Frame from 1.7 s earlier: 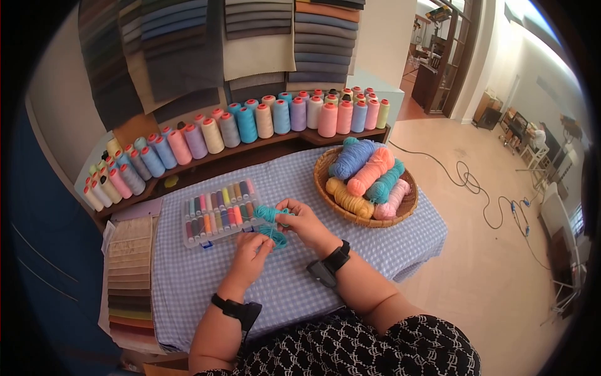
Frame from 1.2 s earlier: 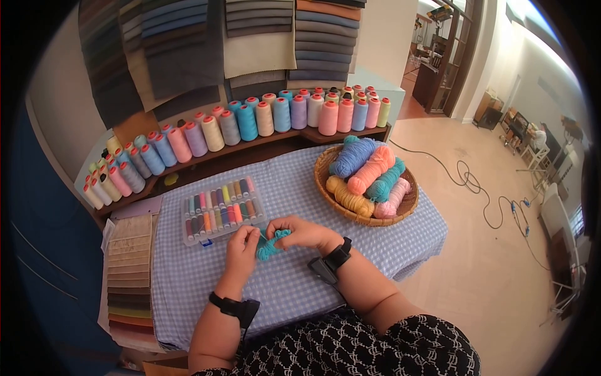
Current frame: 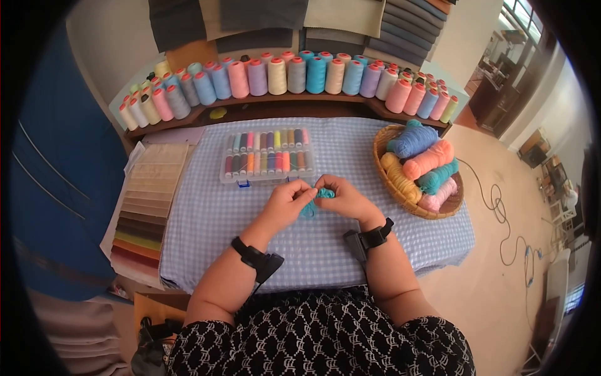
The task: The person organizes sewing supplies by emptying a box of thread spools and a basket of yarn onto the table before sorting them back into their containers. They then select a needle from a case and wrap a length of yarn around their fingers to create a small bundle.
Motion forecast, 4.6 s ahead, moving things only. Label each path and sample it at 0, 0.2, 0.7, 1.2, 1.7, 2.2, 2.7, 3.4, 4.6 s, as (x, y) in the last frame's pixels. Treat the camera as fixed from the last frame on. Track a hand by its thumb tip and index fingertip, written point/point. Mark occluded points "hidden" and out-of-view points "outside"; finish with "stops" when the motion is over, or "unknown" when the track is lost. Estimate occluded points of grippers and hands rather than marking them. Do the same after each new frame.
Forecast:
small turquoise yarn bundle: (324, 195) (324, 170) (315, 197) (320, 177) (324, 192) (320, 186) (329, 162) (323, 185) (320, 173)
left hand: (313, 190)/(313, 196) (316, 193)/(317, 197) (306, 184)/(307, 190) (312, 191)/(315, 195) (305, 183)/(304, 187) (314, 192)/(316, 190) (315, 195)/(319, 194) (312, 189)/(314, 194) (314, 193)/(315, 198)
right hand: (317, 200)/(317, 193) (327, 176)/(328, 170) (322, 195)/(318, 191) (330, 176)/(323, 172) (333, 189)/(325, 187) (316, 192)/(320, 183) (337, 167)/(333, 165) (316, 189)/(319, 183) (329, 176)/(329, 171)

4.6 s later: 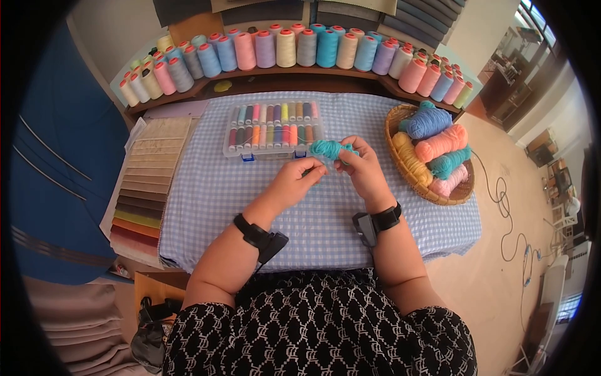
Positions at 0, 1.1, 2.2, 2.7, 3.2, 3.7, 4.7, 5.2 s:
small turquoise yarn bundle: (330, 149) (331, 153) (321, 167) (320, 172) (332, 160) (332, 150) (341, 141) (340, 146)
left hand: (323, 169)/(324, 174) (316, 164)/(312, 166) (316, 167)/(313, 167) (316, 168)/(314, 170) (321, 169)/(318, 174) (326, 175)/(327, 173) (322, 167)/(323, 152) (325, 170)/(326, 177)
right hand: (339, 151)/(339, 147) (334, 155)/(333, 150) (333, 165)/(326, 158) (333, 173)/(325, 162) (328, 165)/(327, 154) (342, 150)/(334, 145) (355, 141)/(338, 139) (352, 144)/(340, 142)

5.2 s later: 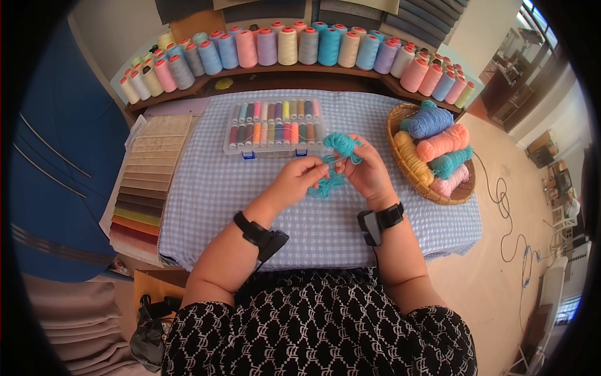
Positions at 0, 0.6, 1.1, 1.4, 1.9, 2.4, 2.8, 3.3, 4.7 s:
small turquoise yarn bundle: (342, 145) (334, 158) (332, 144) (323, 180) (332, 143) (322, 159) (323, 160) (332, 161) (328, 174)
left hand: (327, 168)/(327, 175) (321, 162)/(325, 164) (326, 169)/(328, 169) (318, 158)/(318, 165) (323, 165)/(324, 171) (315, 159)/(318, 160) (313, 156)/(314, 162) (319, 159)/(318, 169) (317, 159)/(315, 168)
right hand: (354, 143)/(342, 140) (326, 162)/(329, 158) (344, 145)/(342, 148) (334, 168)/(330, 169) (346, 144)/(343, 144) (335, 157)/(324, 150) (328, 166)/(323, 151) (324, 167)/(328, 154) (333, 173)/(328, 163)

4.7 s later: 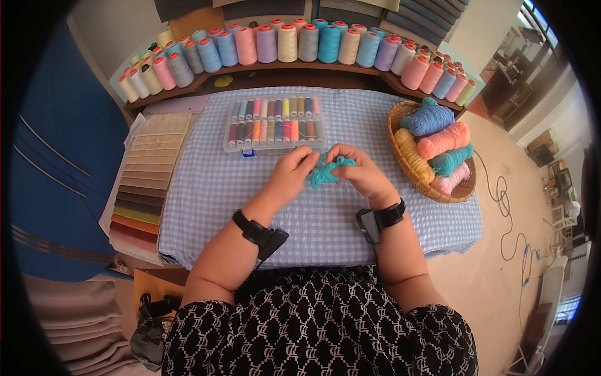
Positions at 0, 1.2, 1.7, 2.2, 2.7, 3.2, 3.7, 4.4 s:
small turquoise yarn bundle: (329, 171) (331, 147) (330, 171) (343, 148) (374, 130) (328, 147) (362, 128) (367, 133)
left hand: (318, 156)/(315, 166) (320, 161)/(322, 170) (319, 158)/(320, 164) (310, 149)/(312, 150) (243, 127)/(243, 122) (326, 161)/(325, 143) (323, 157)/(328, 165) (284, 143)/(275, 125)
right hand: (333, 170)/(328, 161) (335, 152)/(337, 142) (342, 168)/(331, 161) (343, 150)/(346, 138) (372, 130)/(374, 122) (334, 154)/(332, 140) (372, 131)/(363, 120) (378, 131)/(364, 125)

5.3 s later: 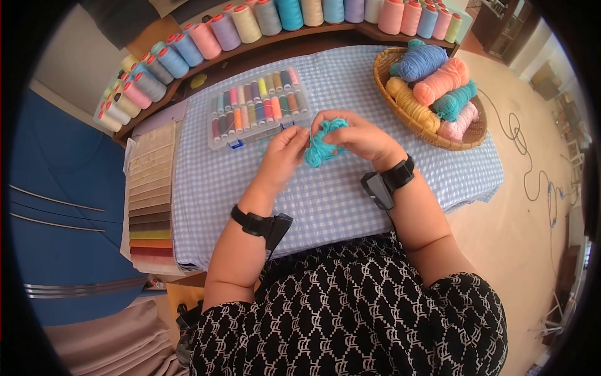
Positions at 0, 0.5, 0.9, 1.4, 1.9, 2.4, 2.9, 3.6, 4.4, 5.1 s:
small turquoise yarn bundle: (323, 143) (314, 107) (318, 136) (318, 122) (317, 134) (314, 114) (318, 141) (310, 118) (315, 117) (311, 136)
left hand: (306, 127)/(314, 141) (315, 136)/(323, 143) (306, 131)/(313, 140) (312, 135)/(317, 142) (304, 130)/(311, 139) (310, 134)/(317, 143) (302, 129)/(308, 139) (315, 139)/(320, 143) (311, 136)/(315, 143) (301, 130)/(310, 135)
right hand: (324, 140)/(315, 134) (321, 114)/(321, 104) (324, 133)/(314, 126) (315, 130)/(316, 117) (323, 126)/(316, 123) (318, 120)/(320, 109) (321, 138)/(314, 132) (323, 114)/(320, 111) (320, 120)/(321, 111) (325, 129)/(311, 122)

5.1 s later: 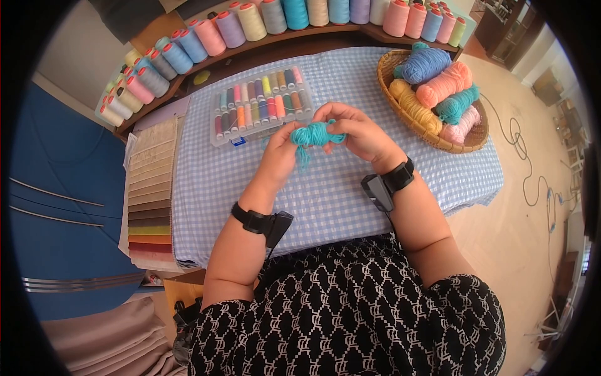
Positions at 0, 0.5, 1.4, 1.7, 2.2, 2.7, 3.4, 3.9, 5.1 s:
small turquoise yarn bundle: (315, 134) (315, 137) (327, 106) (333, 102) (317, 114) (320, 142) (319, 120) (326, 123) (315, 116)
left hand: (305, 129)/(314, 134) (300, 125)/(309, 133) (320, 141)/(324, 145) (322, 148)/(326, 144) (323, 142)/(330, 143) (304, 126)/(312, 136) (315, 134)/(321, 142) (310, 131)/(317, 138) (315, 135)/(320, 145)
right hand: (329, 128)/(315, 121) (322, 142)/(314, 129) (331, 107)/(327, 100) (344, 95)/(327, 94) (327, 109)/(322, 106) (320, 141)/(313, 135) (328, 114)/(321, 113) (319, 132)/(319, 122) (324, 115)/(323, 108)

